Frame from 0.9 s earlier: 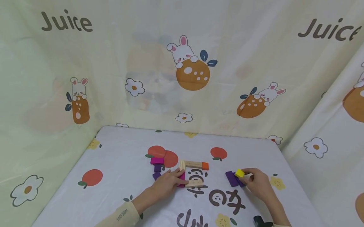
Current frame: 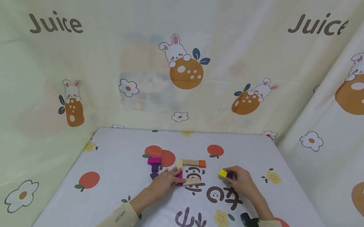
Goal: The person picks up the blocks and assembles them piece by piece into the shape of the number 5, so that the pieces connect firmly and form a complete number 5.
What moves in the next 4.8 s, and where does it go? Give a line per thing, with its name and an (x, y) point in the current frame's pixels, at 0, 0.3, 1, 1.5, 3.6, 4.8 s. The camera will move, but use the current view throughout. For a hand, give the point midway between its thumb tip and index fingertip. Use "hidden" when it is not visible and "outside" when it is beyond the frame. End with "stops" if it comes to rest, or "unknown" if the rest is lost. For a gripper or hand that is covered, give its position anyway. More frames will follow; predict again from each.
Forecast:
small yellow cube: (223, 173) (218, 175) (213, 178) (213, 178) (204, 181) (204, 181)
right hand: (228, 173) (224, 173) (218, 177) (219, 177) (211, 180) (236, 172)

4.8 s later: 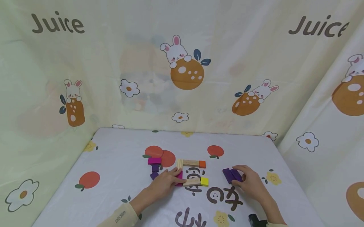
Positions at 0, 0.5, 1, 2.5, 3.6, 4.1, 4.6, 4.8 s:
purple rectangular block: (237, 176) (237, 176) (237, 175) (234, 183) (219, 201) (218, 202) (213, 201) (210, 199)
right hand: (237, 173) (241, 174) (241, 174) (238, 181) (224, 201) (224, 201) (219, 200) (216, 199)

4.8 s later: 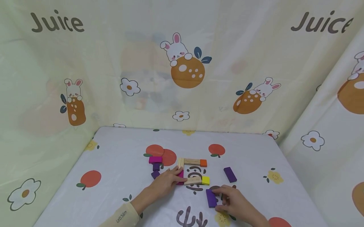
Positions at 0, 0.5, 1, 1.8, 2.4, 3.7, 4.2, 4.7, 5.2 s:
purple rectangular block: (230, 175) (230, 175) (230, 175) (230, 175) (230, 175) (230, 176) (230, 178) (224, 192) (223, 208)
right hand: (217, 198) (214, 195) (212, 193) (217, 188) (237, 177) (235, 175) (234, 177) (229, 190) (227, 205)

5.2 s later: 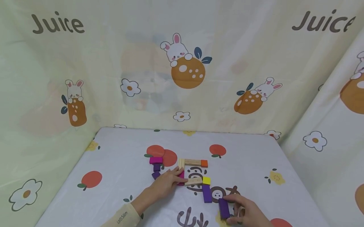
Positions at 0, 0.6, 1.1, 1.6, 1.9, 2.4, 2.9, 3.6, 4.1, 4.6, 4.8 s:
purple rectangular block: (224, 209) (222, 219) (220, 219) (215, 218) (211, 217) stops
right hand: (228, 205) (227, 216) (229, 215) (222, 213) (218, 211) (221, 200) (219, 176) (210, 183) stops

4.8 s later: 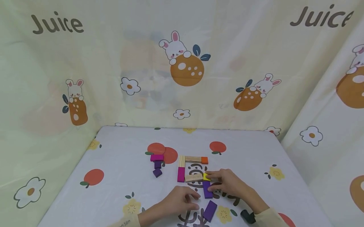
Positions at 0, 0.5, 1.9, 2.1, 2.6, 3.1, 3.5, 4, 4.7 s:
left hand: (205, 199) (211, 210) (206, 210) (205, 209) (205, 207) (190, 179) (165, 158) (157, 156) (159, 156)

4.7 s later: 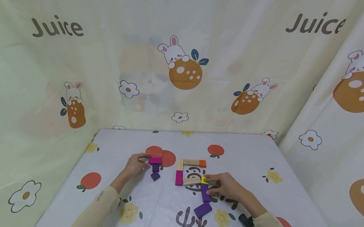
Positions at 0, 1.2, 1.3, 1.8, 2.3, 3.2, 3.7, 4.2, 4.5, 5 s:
magenta rectangular block: (155, 161) (155, 159) (157, 160) (164, 176) (168, 203) (173, 210) (180, 214) (185, 213) (187, 214) (188, 217)
left hand: (157, 159) (157, 157) (159, 159) (166, 173) (169, 195) (176, 203) (182, 207) (186, 207) (187, 208) (189, 212)

